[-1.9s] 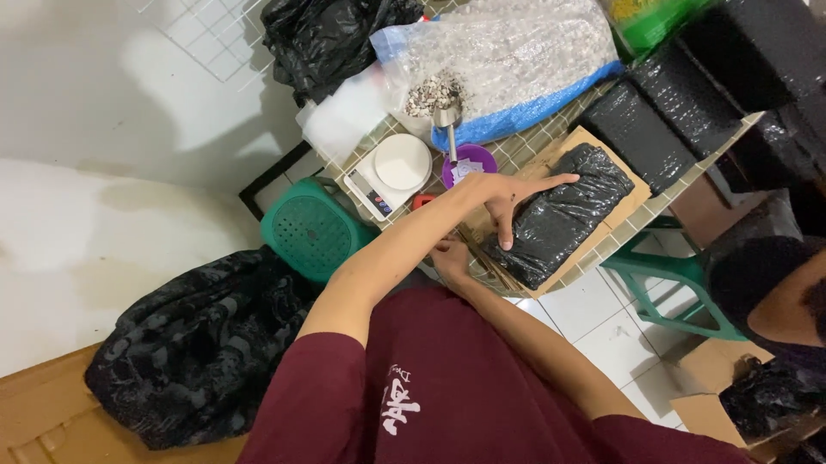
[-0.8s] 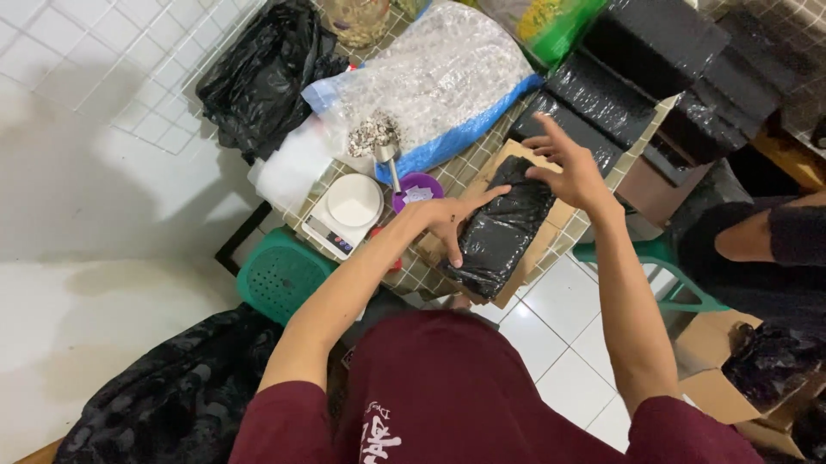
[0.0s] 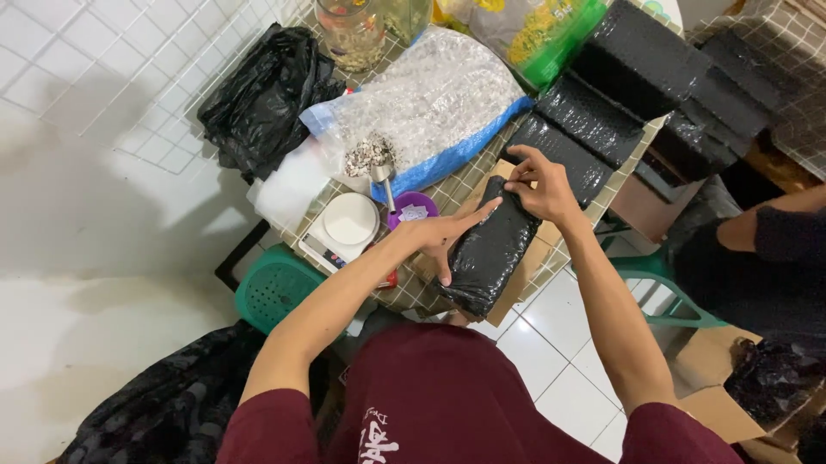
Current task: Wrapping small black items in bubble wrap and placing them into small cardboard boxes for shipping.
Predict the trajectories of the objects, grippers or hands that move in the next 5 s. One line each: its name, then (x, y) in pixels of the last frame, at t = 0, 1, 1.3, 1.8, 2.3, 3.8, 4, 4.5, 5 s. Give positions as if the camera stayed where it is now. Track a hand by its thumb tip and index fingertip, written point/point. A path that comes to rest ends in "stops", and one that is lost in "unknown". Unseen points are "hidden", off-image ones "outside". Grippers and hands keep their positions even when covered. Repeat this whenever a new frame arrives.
left hand: (457, 295)/(497, 198) (443, 266)/(514, 214) (465, 251)/(503, 198) (468, 228)/(501, 202) (465, 221)/(504, 206) (430, 223)/(504, 208) (433, 229)/(501, 205) (455, 294)/(498, 211) (457, 300)/(476, 202)
right hand: (509, 184)/(510, 147) (502, 189)/(508, 154) (503, 189)/(511, 154) (519, 166)/(535, 140) (507, 195)/(501, 185) (505, 195)/(493, 191) (502, 197)/(493, 191) (535, 182)/(533, 168) (553, 219)/(560, 202)

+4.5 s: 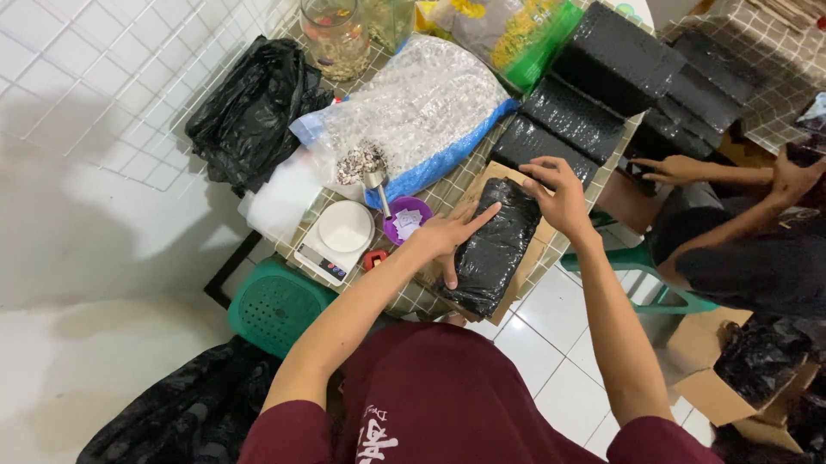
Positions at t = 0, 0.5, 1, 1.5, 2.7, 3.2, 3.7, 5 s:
red tape dispenser: (374, 262) (374, 262) (374, 262) (374, 262) (385, 276) (384, 277) (385, 275) (400, 289)
left hand: (451, 294)/(488, 210) (454, 299)/(467, 202) (453, 288)/(443, 269) (443, 287)/(438, 278) (379, 290)/(379, 294) (380, 294)/(379, 297) (381, 293)/(379, 298) (450, 273)/(448, 279)
right hand: (523, 179)/(520, 166) (542, 214)/(548, 197) (457, 268)/(447, 264) (444, 279)/(442, 274) (450, 278)/(449, 273) (449, 277)/(448, 272) (449, 275)/(447, 271) (452, 275)/(455, 269)

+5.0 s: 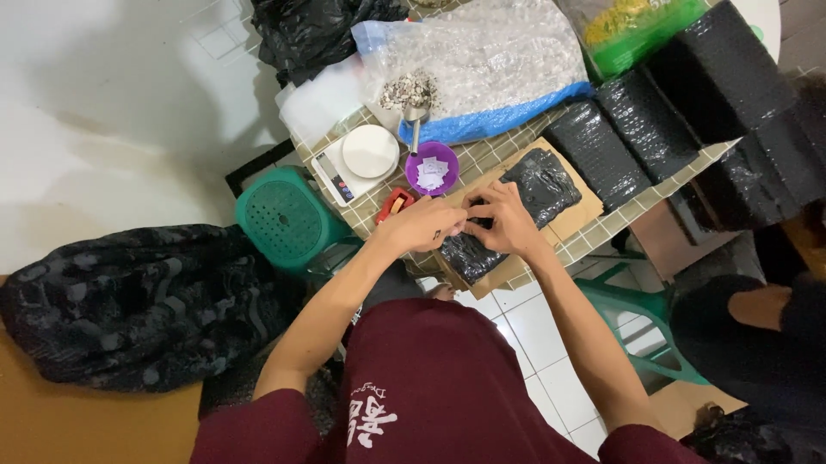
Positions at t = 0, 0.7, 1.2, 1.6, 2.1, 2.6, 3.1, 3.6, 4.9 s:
black plastic-wrapped package: (514, 214) (516, 214) (516, 213) (514, 214) (509, 213) (508, 213) (512, 212) (512, 215) (540, 216)
left hand: (456, 228)/(451, 232) (456, 230)/(449, 230) (452, 223)/(448, 225) (458, 233)/(449, 222) (458, 228)/(449, 222) (461, 226)/(449, 226) (456, 232)/(444, 227) (449, 230)/(448, 231) (512, 176)/(504, 174)
right hand: (456, 227)/(462, 222) (459, 226)/(465, 223) (459, 226)/(462, 223) (456, 224)/(457, 220) (456, 228)/(456, 220) (457, 227)/(457, 221) (457, 226)/(459, 221) (457, 226)/(457, 222) (561, 215)/(578, 188)

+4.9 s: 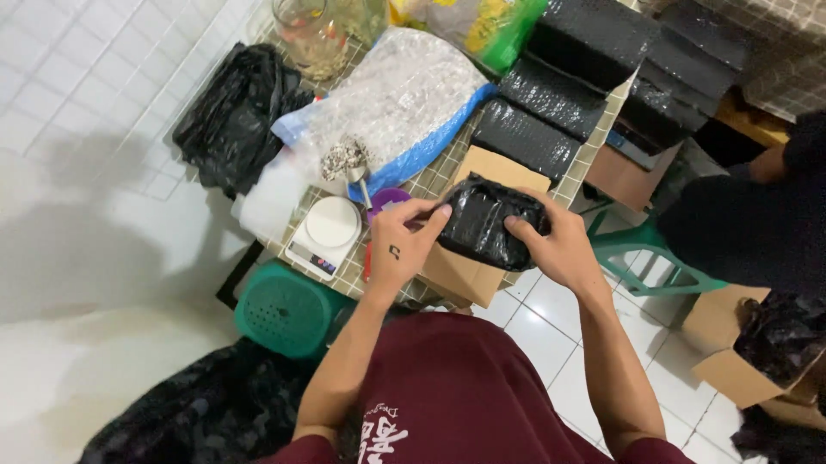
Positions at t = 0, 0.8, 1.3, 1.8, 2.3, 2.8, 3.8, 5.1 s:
black plastic-wrapped package: (492, 226) (468, 230) (470, 228) (477, 228) (489, 233) (490, 235) (487, 229) (486, 223)
left hand: (452, 205)/(446, 204) (438, 218)/(441, 220) (440, 229)/(436, 223) (446, 253)/(446, 228) (463, 260)/(473, 253) (450, 255)/(476, 265) (468, 259)/(476, 254) (486, 252)/(478, 262)
right hand: (508, 216)/(513, 186) (456, 231)/(453, 226) (458, 231)/(454, 221) (463, 232)/(456, 224) (491, 266)/(485, 262) (491, 268)/(492, 282) (500, 262)/(500, 263) (505, 263)/(516, 264)

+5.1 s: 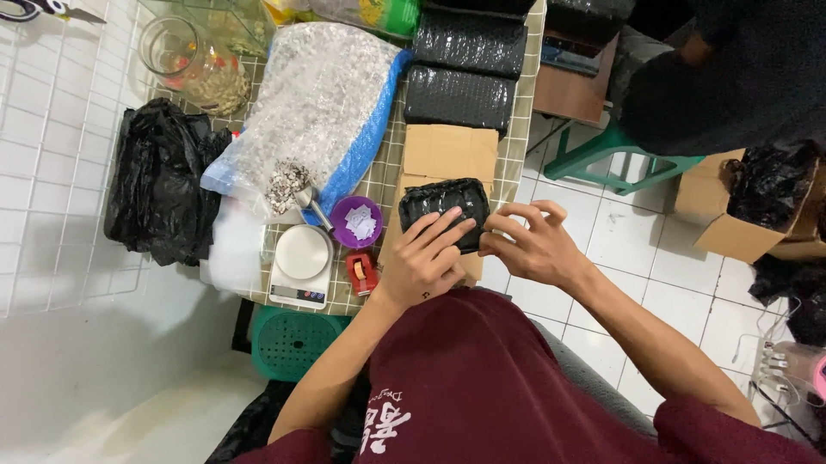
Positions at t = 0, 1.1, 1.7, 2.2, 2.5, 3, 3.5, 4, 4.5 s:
left hand: (453, 248)/(449, 260) (477, 248)/(493, 225) (472, 250)/(503, 222) (470, 252)/(490, 215) (469, 252)/(487, 210) (475, 249)/(481, 216) (484, 247)/(481, 223) stops
right hand: (478, 244)/(489, 242) (501, 228)/(497, 233) (500, 238)/(502, 240) (495, 236)/(497, 233) (493, 229)/(496, 223) (491, 226)/(489, 223) (479, 205)/(483, 199) (475, 199)/(486, 196) (491, 202)/(491, 184)

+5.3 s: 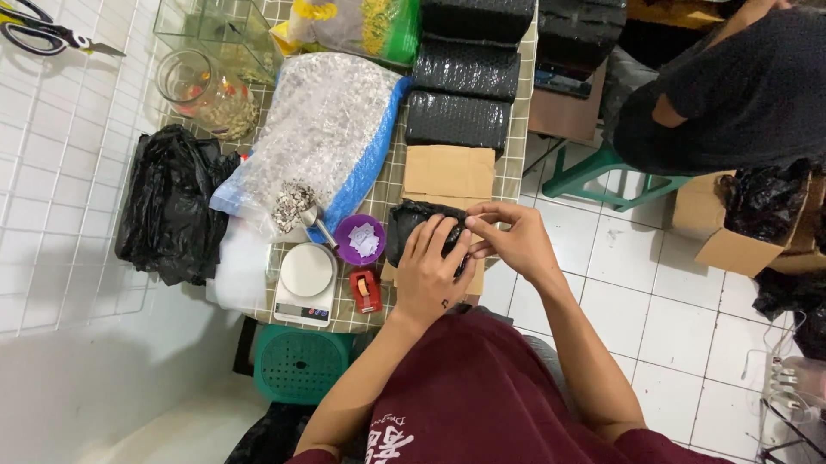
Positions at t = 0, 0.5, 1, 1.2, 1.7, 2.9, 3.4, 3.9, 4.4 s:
left hand: (468, 253)/(467, 233) (468, 253)/(465, 230) (469, 254)/(464, 225) (469, 252)/(464, 222) (473, 247)/(468, 226) (474, 253)/(459, 234) (469, 255)/(444, 221) (487, 265)/(450, 238) (459, 278)/(402, 265)
right hand: (468, 223)/(470, 210) (464, 216)/(465, 208) (471, 209)/(470, 210) (470, 212)/(470, 209) (469, 221)/(465, 205) (459, 215)/(452, 211) (459, 218)/(442, 216) (444, 224)/(436, 207) (452, 229)/(447, 216)

